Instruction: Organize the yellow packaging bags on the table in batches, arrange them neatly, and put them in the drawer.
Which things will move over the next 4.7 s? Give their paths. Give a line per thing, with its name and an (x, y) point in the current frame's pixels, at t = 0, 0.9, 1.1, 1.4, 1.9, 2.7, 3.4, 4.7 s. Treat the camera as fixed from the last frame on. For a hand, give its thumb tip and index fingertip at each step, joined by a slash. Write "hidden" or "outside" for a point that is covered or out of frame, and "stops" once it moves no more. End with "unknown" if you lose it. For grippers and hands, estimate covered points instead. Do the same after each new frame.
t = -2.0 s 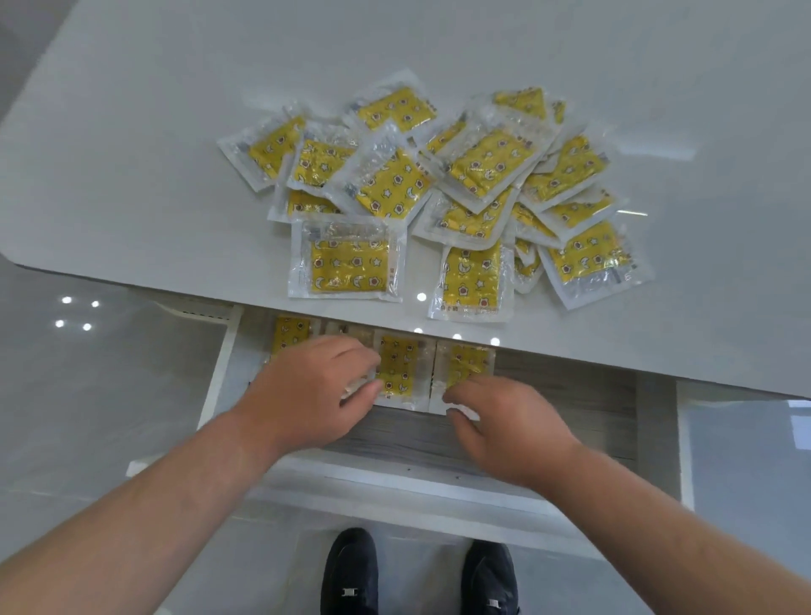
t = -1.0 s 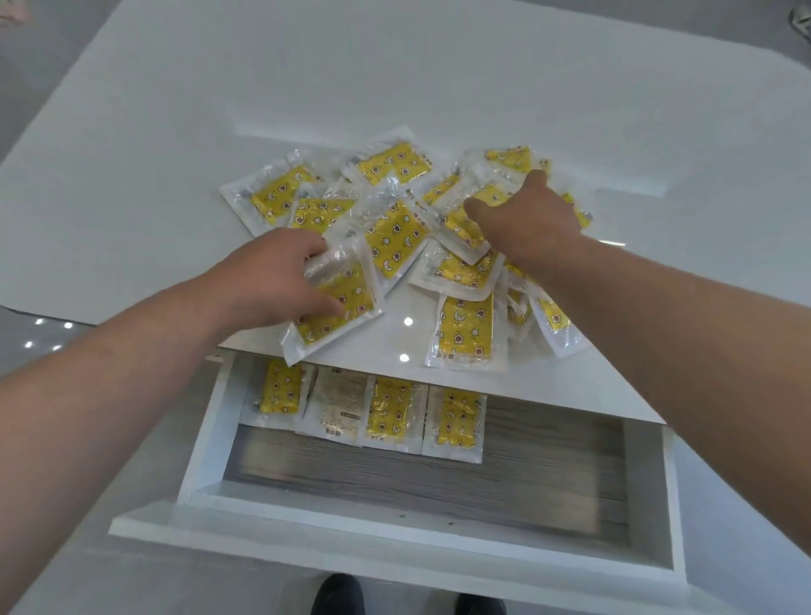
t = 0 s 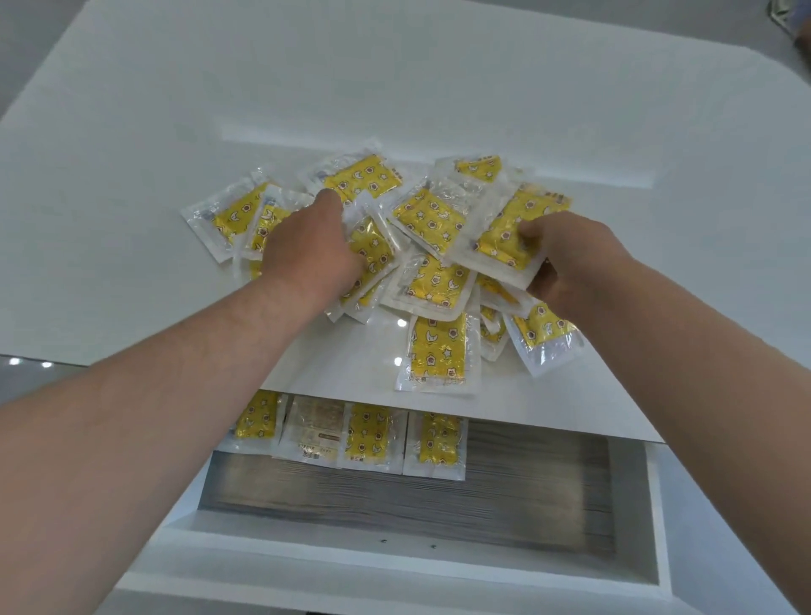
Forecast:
bunch of yellow packets: (365, 251) (294, 223) (294, 226) (290, 229) (315, 276) (467, 492) (499, 442) (500, 442)
bunch of yellow packets: (514, 230) (436, 216) (435, 219) (436, 209) (469, 293) (574, 514) (557, 468) (548, 447)
left hand: (358, 254)/(334, 220) (305, 224)/(290, 199) (304, 228)/(289, 203) (300, 226)/(287, 203) (322, 271)/(316, 248) (480, 475)/(444, 452) (495, 433)/(484, 437) (481, 481)/(496, 413)
right hand: (513, 234)/(519, 231) (420, 219)/(459, 206) (420, 225)/(451, 202) (418, 214)/(444, 198) (463, 295)/(466, 279) (575, 513)/(569, 492) (561, 475)/(562, 459) (540, 490)/(544, 421)

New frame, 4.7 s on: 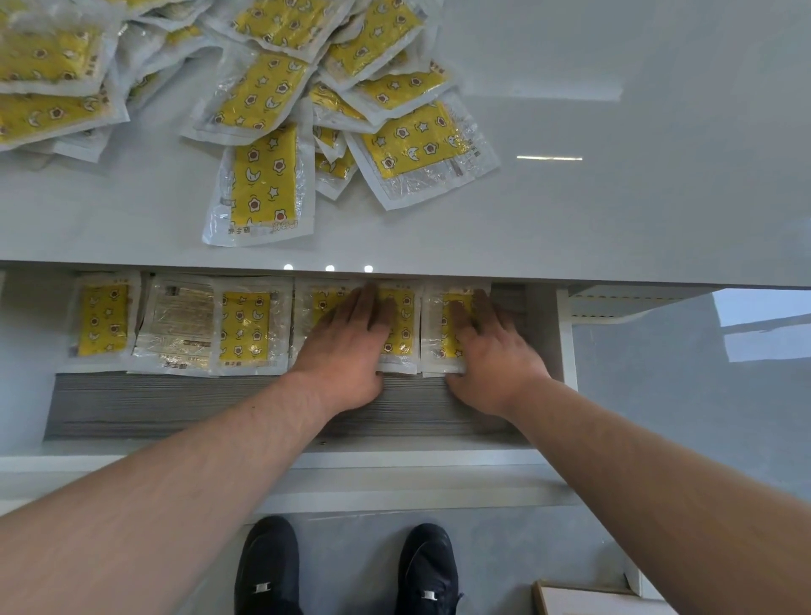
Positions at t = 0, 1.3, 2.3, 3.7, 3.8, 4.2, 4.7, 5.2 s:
bunch of yellow packets: (397, 325) (377, 326) stops
bunch of yellow packets: outside outside outside outside outside outside outside (56, 103)
bunch of yellow packets: (281, 19) (281, 19) (281, 19) outside outside (63, 55) (57, 53) (236, 42)
left hand: (379, 371)/(391, 294) (343, 338)/(346, 296) outside outside outside outside outside (1, 84)/outside
right hand: (447, 373)/(451, 299) (421, 349)/(416, 331) outside outside outside outside (2, 50)/outside (190, 36)/(208, 21)

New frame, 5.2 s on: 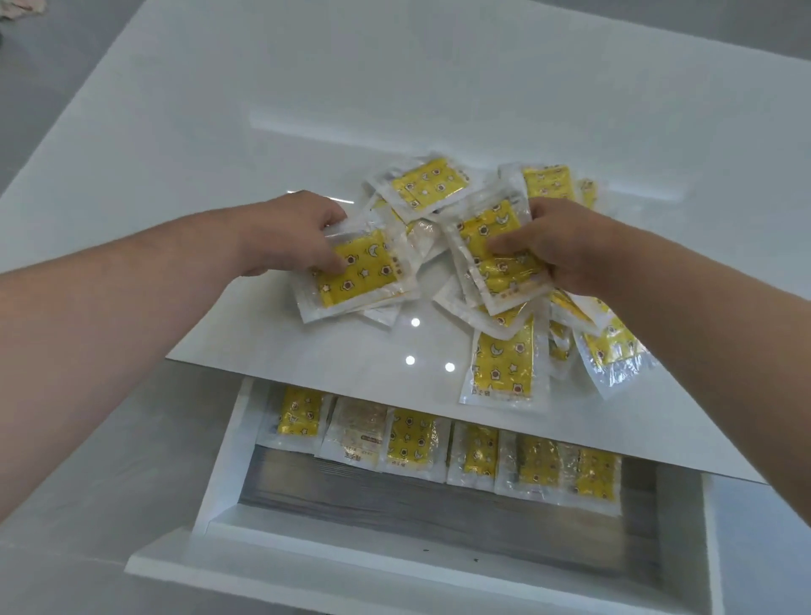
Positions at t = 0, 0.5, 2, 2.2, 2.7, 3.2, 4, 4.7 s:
bunch of yellow packets: (355, 268) (362, 275) (286, 487) (295, 480) (298, 482) (302, 484) (302, 487) (292, 483)
bunch of yellow packets: (497, 247) (514, 260) (412, 487) (389, 493) (381, 501) (367, 498) (372, 501) (377, 500)
left hand: (350, 270)/(343, 257) (364, 289)/(352, 234) (276, 499)/(308, 449) (281, 478)/(318, 441) (307, 453)/(311, 442) (315, 473)/(309, 436) (300, 496)/(304, 489) (405, 301)/(394, 316)
right hand: (480, 252)/(480, 231) (499, 259)/(499, 237) (418, 483)/(402, 456) (396, 488)/(388, 477) (388, 476)/(373, 473) (366, 493)/(367, 441) (377, 508)/(361, 474) (544, 361)/(541, 375)

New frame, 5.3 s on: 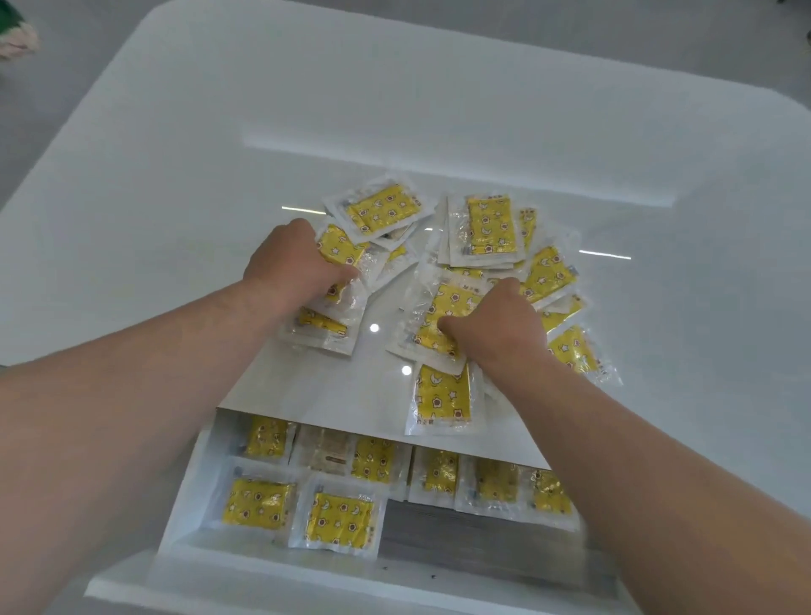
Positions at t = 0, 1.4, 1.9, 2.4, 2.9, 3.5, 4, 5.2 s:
bunch of yellow packets: (383, 208) (388, 200) (386, 200) (365, 176) (343, 300) (384, 521) (415, 526) (430, 525)
bunch of yellow packets: (445, 320) (494, 222) (482, 222) (485, 199) (503, 299) (524, 553) (508, 546) (503, 541)
left hand: (362, 269)/(317, 254) (397, 198)/(379, 170) (394, 204)/(373, 187) (379, 165)/(360, 163) (355, 306)/(363, 282) (399, 535)/(402, 520) (428, 532)/(427, 508) (436, 509)/(436, 498)
right hand: (444, 317)/(498, 294) (486, 219)/(510, 215) (480, 219)/(499, 209) (482, 194)/(485, 192) (500, 304)/(491, 285) (522, 543)/(522, 550) (512, 544)/(499, 528) (510, 518)/(497, 514)

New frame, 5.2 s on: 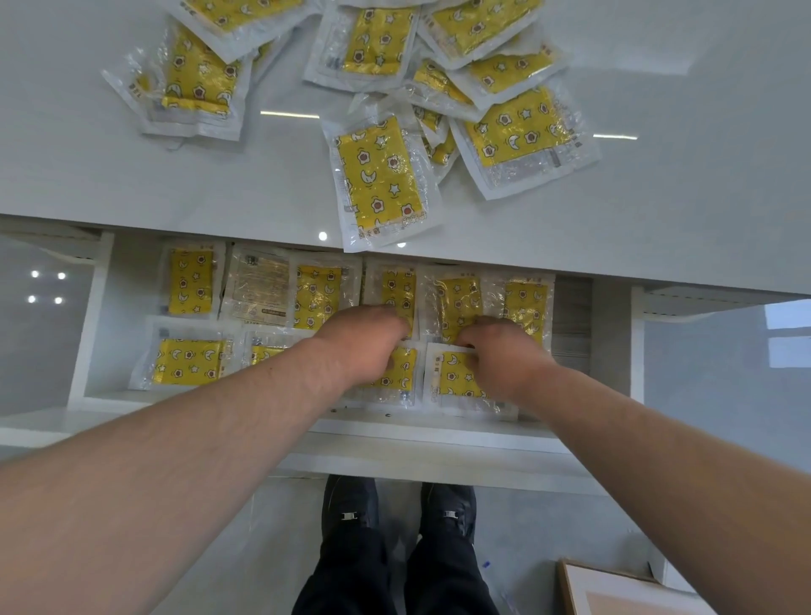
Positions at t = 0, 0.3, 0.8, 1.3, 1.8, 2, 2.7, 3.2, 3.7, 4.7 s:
bunch of yellow packets: outside outside outside outside outside outside outside outside (253, 4) outside
bunch of yellow packets: outside outside outside outside outside outside outside outside outside (370, 43)
left hand: (388, 350)/(389, 341) (391, 351)/(386, 341) (366, 376)/(396, 356) (398, 307)/(387, 319) outside outside outside outside outside outside
right hand: (473, 354)/(460, 353) (465, 357)/(456, 347) (476, 379)/(458, 351) (441, 343)/(429, 335) outside outside outside outside outside (363, 1)/(411, 5)

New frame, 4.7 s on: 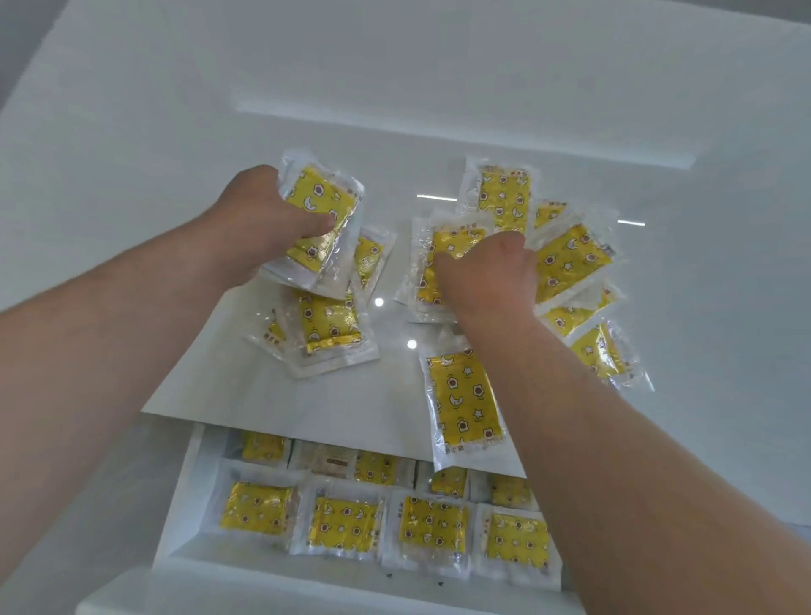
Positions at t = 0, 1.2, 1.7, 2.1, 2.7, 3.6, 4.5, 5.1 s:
bunch of yellow packets: (314, 221) (275, 410) (226, 521) (259, 519) (262, 519) (260, 519) (258, 522) (218, 585)
bunch of yellow packets: (452, 262) (432, 378) (368, 562) (357, 537) (341, 536) (328, 531) (323, 531) (309, 597)
left hand: (339, 217)/(307, 200) (284, 415)/(293, 382) (233, 526)/(238, 515) (265, 515)/(266, 502) (264, 502)/(272, 477) (274, 510)/(293, 462) (257, 514)/(298, 470) (287, 466)/(294, 445)
right hand: (458, 254)/(493, 249) (439, 378)/(447, 354) (375, 557)/(373, 532) (366, 526)/(360, 509) (349, 525)/(340, 505) (327, 524)/(328, 475) (345, 537)/(309, 506) (380, 538)/(380, 521)

